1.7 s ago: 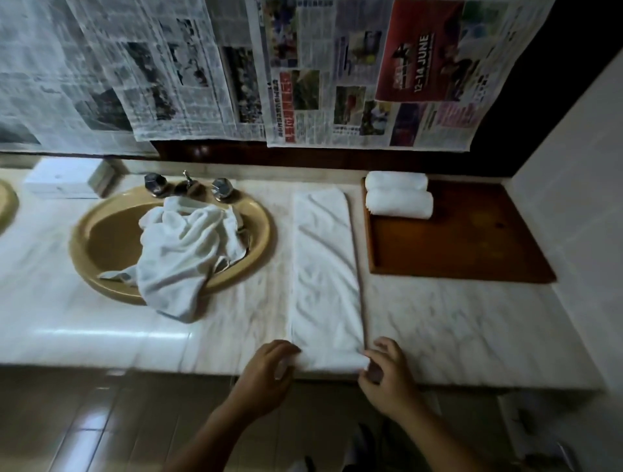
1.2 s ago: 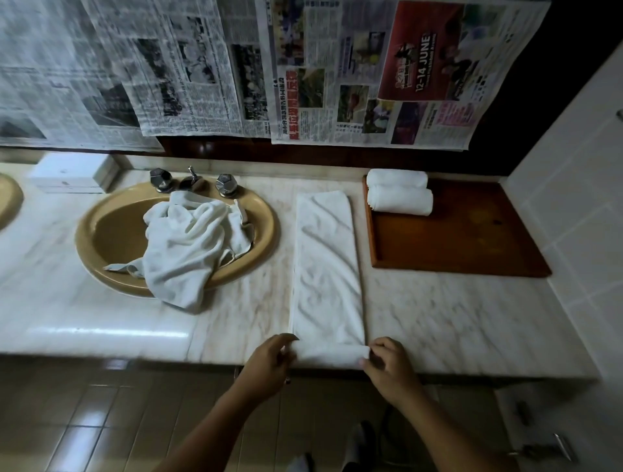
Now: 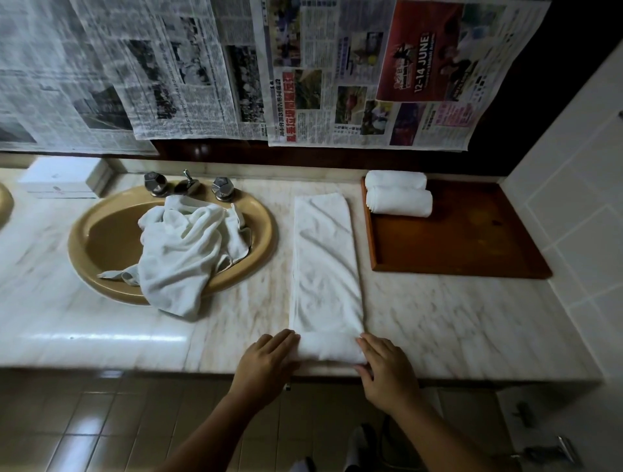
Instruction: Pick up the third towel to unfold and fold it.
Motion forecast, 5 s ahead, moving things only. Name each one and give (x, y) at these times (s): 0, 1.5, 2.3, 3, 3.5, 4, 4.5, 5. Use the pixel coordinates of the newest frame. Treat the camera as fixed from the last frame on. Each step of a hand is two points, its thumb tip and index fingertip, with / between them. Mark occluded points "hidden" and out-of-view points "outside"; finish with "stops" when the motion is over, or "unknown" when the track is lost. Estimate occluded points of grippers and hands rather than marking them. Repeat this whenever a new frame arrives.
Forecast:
left hand: (299, 365)/(296, 337) (302, 320)/(299, 317) (296, 357)/(298, 328) (297, 326)/(296, 313) (300, 306)/(295, 322) (300, 301)/(291, 323) (310, 325)/(310, 310) (310, 311)/(311, 301)
right hand: (358, 372)/(359, 341) (358, 321)/(363, 318) (363, 350)/(355, 323) (357, 334)/(360, 320) (360, 315)/(361, 324) (362, 320)/(361, 311) (363, 332)/(358, 306) (347, 310)/(356, 299)

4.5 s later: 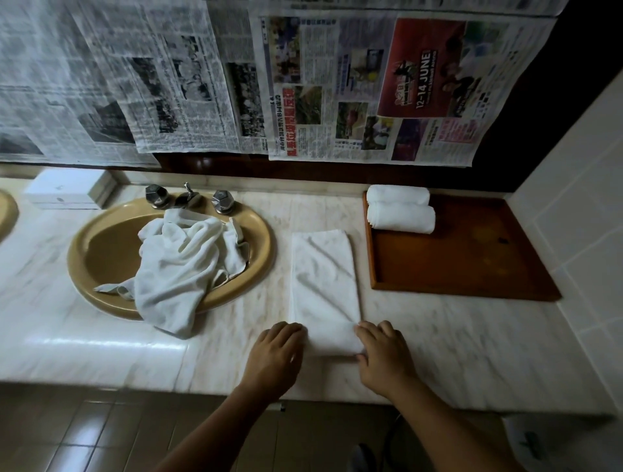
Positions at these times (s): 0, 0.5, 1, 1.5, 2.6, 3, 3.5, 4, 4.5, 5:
white hand towel: (325, 296) (326, 294) (325, 292) (324, 304) (328, 310) (328, 310) (326, 311) stops
left hand: (305, 347)/(304, 331) (305, 332)/(307, 321) (299, 327)/(306, 317) (305, 372)/(306, 329) (309, 369)/(309, 333) (302, 355)/(308, 326) (307, 331)/(307, 315) (310, 345)/(315, 325) (312, 326)/(309, 314) (307, 317)/(305, 301)
right hand: (359, 356)/(355, 327) (343, 333)/(352, 321) (349, 365)/(342, 329) (349, 345)/(339, 322) (351, 342)/(343, 318) (351, 342)/(348, 312) (355, 353)/(348, 322) (352, 337)/(343, 324) (354, 324)/(354, 296) (359, 341)/(339, 302)

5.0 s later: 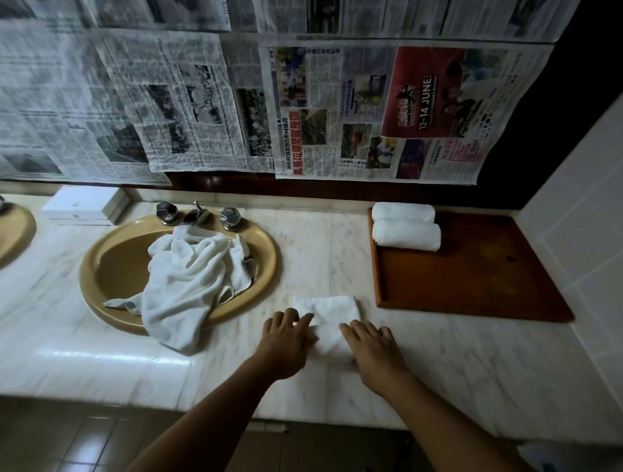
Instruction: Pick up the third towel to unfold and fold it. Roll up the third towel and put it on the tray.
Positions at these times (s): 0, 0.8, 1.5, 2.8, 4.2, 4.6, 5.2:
white hand towel: (328, 332) (331, 321) (339, 301) (417, 238) (415, 245) stops
left hand: (311, 336)/(309, 319) (308, 350)/(315, 314) (319, 323)/(326, 286) (399, 258)/(406, 230) (400, 263)/(398, 238) (399, 259)/(397, 236) (395, 256)/(393, 237)
right hand: (364, 360)/(343, 320) (349, 357)/(346, 321) (342, 302)/(346, 289) (427, 266)/(422, 235) (426, 271)/(422, 248) (427, 265)/(422, 243) (423, 261)/(414, 243)

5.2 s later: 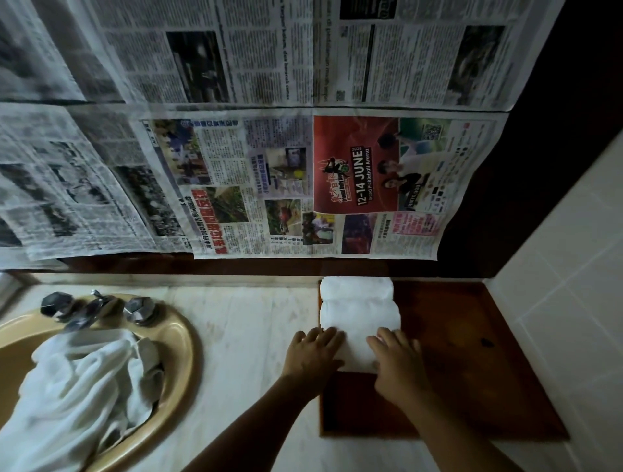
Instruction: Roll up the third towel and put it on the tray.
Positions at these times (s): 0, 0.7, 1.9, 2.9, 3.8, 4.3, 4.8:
white hand towel: (357, 351) (352, 367) stops
white hand towel: (99, 375) (99, 375) (43, 302) hidden outside (15, 241) (61, 250)
left hand: (341, 360)/(341, 330) (210, 357)/(210, 334) (42, 286)/(52, 244) unknown
right hand: (377, 367)/(367, 339) (287, 341)/(282, 337) (14, 144)/outside unknown

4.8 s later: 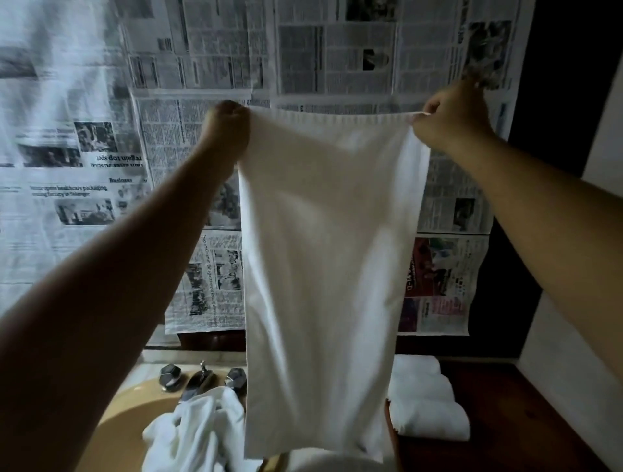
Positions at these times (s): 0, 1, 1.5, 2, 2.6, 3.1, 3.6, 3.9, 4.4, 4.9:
white hand towel: (324, 282) (346, 292) (320, 287) (352, 287) (371, 274) (342, 272) (340, 265) (347, 278) (349, 271) (364, 354)
left hand: (241, 116)/(249, 118) (340, 139)/(339, 150) (299, 143)/(308, 140) (299, 175)/(296, 169) (314, 162)/(325, 151) (295, 146)/(303, 145) (285, 124)/(299, 119) (303, 155)/(310, 160) (312, 154)/(319, 156) (322, 341)/(336, 339)
right hand: (416, 120)/(428, 132) (336, 148)/(354, 150) (369, 183)/(371, 188) (363, 154)/(373, 155) (375, 127)/(383, 132) (372, 141)/(385, 134) (383, 124)/(378, 108) (392, 152)/(390, 141) (380, 157)/(378, 149) (396, 351)/(399, 342)

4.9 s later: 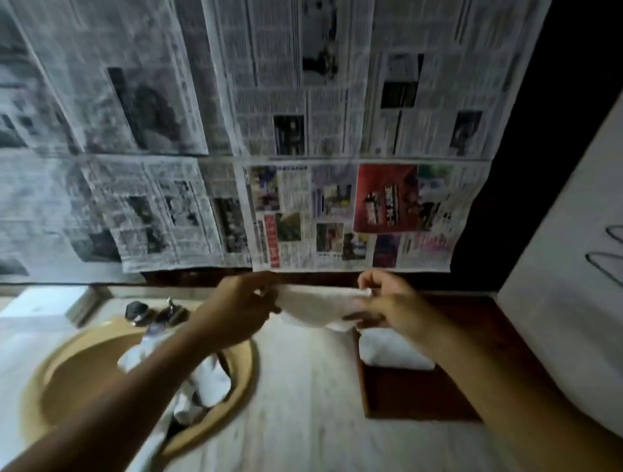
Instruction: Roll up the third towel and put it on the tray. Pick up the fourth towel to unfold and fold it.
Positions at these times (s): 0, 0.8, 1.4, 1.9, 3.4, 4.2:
white hand towel: (317, 307) (309, 425) (310, 433) (310, 435) (309, 434) (312, 428)
left hand: (271, 291)/(285, 290) outside outside outside outside outside
right hand: (356, 302)/(360, 293) outside outside outside outside outside

